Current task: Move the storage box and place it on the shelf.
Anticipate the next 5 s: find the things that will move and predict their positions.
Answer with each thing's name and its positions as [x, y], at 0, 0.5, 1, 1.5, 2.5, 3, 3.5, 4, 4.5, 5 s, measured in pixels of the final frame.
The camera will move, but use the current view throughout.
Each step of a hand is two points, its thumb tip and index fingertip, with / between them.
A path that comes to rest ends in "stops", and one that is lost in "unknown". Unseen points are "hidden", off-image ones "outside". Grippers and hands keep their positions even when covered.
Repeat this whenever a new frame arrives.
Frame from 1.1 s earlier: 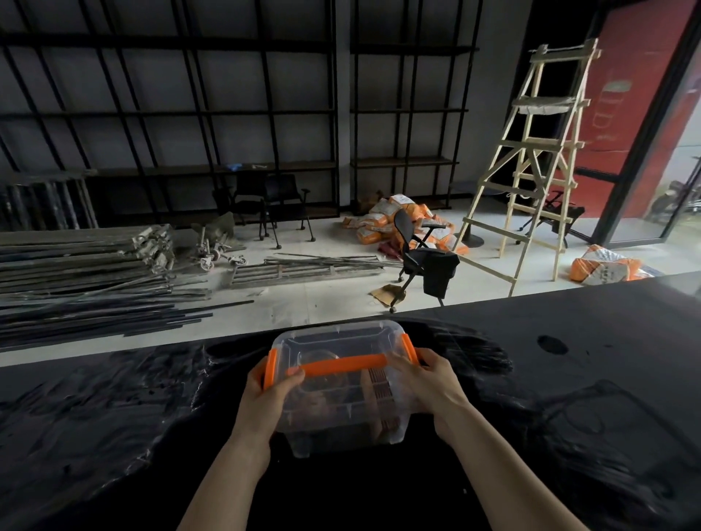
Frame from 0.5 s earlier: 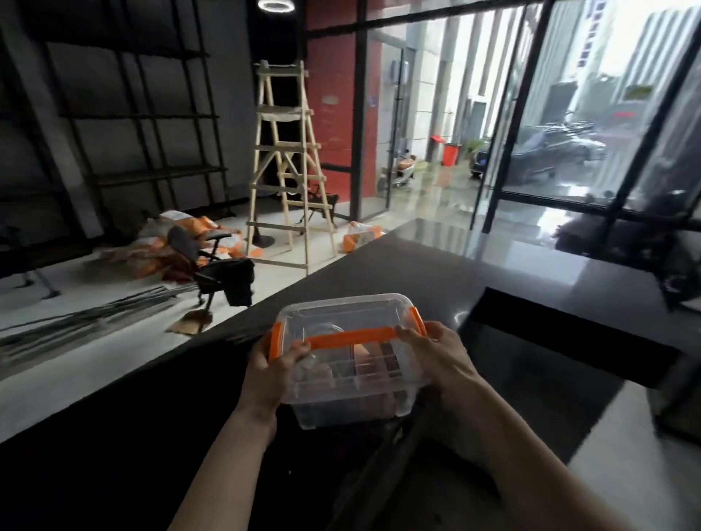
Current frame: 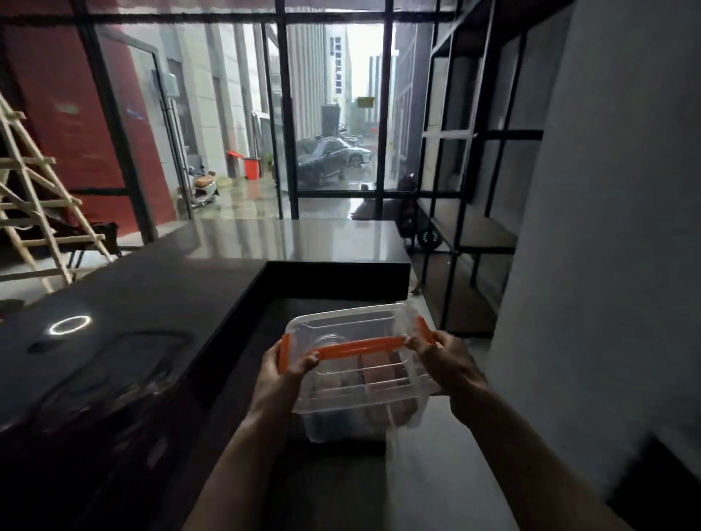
clear plastic storage box with orange handle: [357, 370] [532, 439] [508, 383] [475, 312] [438, 229] [415, 204] [421, 189] [451, 191] [466, 198] [462, 211]
left hand: [322, 349]/[297, 335] [511, 415]/[473, 394] [488, 362]/[457, 349] [463, 292]/[442, 289] [431, 219]/[420, 222] [410, 195]/[400, 198] [417, 179]/[411, 183] [447, 185]/[448, 185] [466, 195]/[470, 194] [460, 209]/[464, 208]
right hand: [403, 330]/[409, 340] [585, 419]/[584, 423] [550, 362]/[553, 365] [506, 299]/[511, 303] [451, 220]/[452, 224] [425, 197]/[427, 201] [430, 185]/[432, 189] [462, 187]/[461, 193] [474, 196]/[471, 199] [468, 208]/[470, 212]

